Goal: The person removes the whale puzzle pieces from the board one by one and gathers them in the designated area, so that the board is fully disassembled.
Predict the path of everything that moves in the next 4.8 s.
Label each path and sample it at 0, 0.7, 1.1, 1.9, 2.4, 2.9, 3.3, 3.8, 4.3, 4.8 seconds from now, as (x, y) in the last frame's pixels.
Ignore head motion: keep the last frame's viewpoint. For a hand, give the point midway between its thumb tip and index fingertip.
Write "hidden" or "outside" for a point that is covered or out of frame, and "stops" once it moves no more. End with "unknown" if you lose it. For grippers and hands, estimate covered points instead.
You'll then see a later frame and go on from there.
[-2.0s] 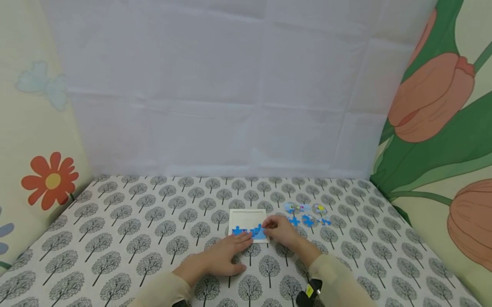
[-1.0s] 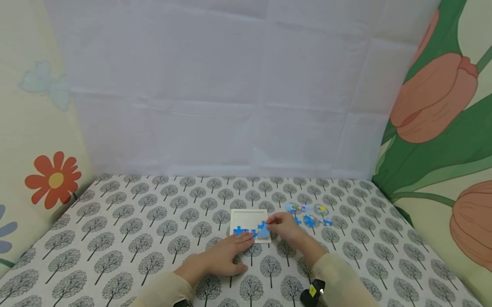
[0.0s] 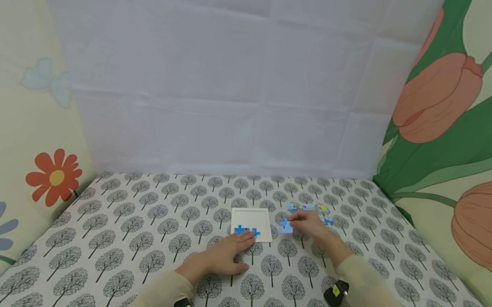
blue corner puzzle piece: (286, 227) (312, 226) (324, 226) (334, 233) stops
right hand: (273, 220) (298, 219) (309, 218) (318, 228) (319, 230) (319, 230) (320, 230) (321, 229) (318, 223) (303, 212)

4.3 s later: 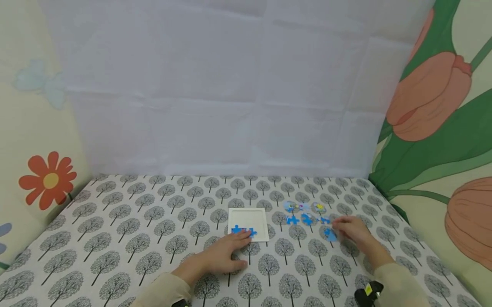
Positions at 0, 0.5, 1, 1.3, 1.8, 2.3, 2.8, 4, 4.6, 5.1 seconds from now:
left hand: (234, 247) (234, 248) (233, 247) (232, 247) (225, 242) (224, 244) unknown
right hand: (315, 222) (300, 211) (268, 209) (253, 213) (243, 219) (239, 226) (238, 229) (238, 226) (237, 225) (240, 223)

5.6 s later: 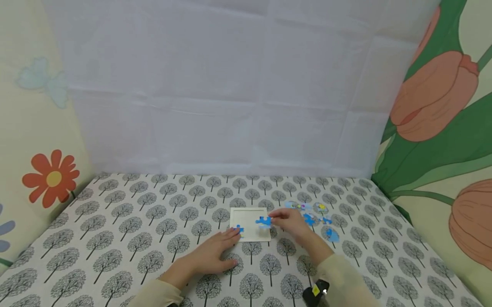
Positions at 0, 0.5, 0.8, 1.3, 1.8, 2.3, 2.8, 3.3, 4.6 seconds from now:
blue edge puzzle piece: (264, 223) (278, 220) (287, 220) (301, 221) (310, 228) (313, 231) stops
right hand: (254, 216) (267, 215) (275, 215) (290, 216) (298, 221) (300, 223) stops

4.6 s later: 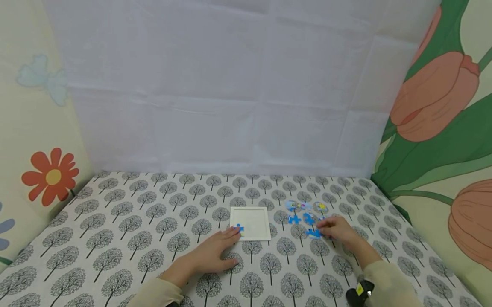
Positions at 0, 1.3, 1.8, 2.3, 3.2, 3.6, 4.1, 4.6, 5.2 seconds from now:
right hand: (301, 226) (283, 214) (256, 212) (233, 219) (227, 226) (226, 226) (226, 225) stops

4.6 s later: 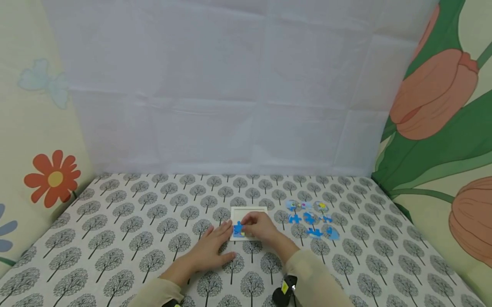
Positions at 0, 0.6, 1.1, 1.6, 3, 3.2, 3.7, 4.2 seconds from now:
blue corner puzzle piece: (238, 229) (240, 226) (247, 223) (260, 217) (291, 222) (293, 223) (296, 229) (296, 231)
right hand: (226, 225) (228, 222) (235, 218) (248, 211) (277, 216) (280, 219) (282, 224) (282, 226)

